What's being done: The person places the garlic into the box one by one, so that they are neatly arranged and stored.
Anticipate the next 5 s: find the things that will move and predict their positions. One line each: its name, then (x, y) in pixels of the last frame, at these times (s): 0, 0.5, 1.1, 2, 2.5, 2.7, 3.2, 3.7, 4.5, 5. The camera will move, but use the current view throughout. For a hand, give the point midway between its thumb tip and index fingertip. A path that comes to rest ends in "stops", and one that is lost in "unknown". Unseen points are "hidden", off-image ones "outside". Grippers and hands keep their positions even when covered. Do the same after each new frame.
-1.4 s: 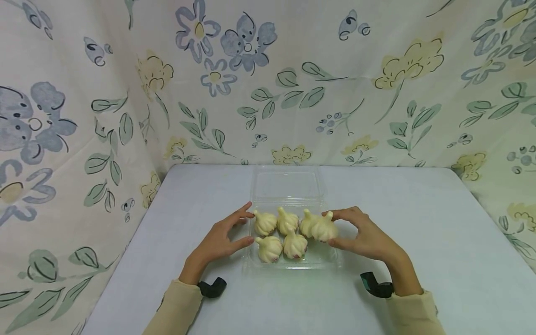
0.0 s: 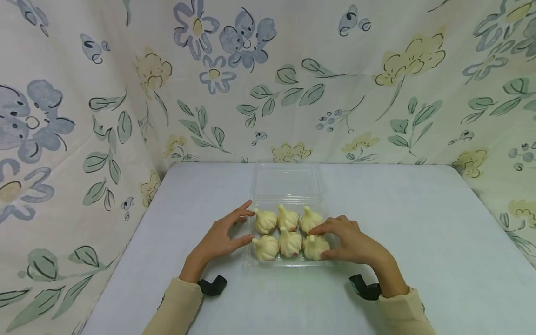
right hand: (315, 249) (317, 243) (331, 214) (337, 200) (323, 185) (319, 184) (319, 178) (322, 171) (331, 188) (335, 203)

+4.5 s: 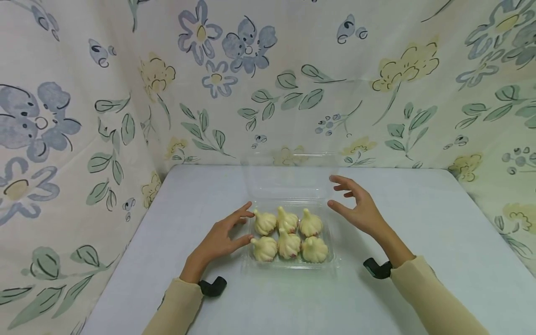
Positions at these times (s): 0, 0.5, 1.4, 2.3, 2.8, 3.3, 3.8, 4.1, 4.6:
pale garlic bulb: (314, 249) (314, 249) (314, 249) (314, 249) (313, 251) (313, 244) (314, 231) (314, 223) (314, 222)
clear plastic clamshell box: (289, 230) (290, 230) (289, 232) (289, 234) (289, 233) (290, 227) (289, 216) (290, 209) (292, 208)
right hand: (330, 190) (333, 204) (334, 218) (334, 227) (335, 239) (334, 236) (333, 229) stops

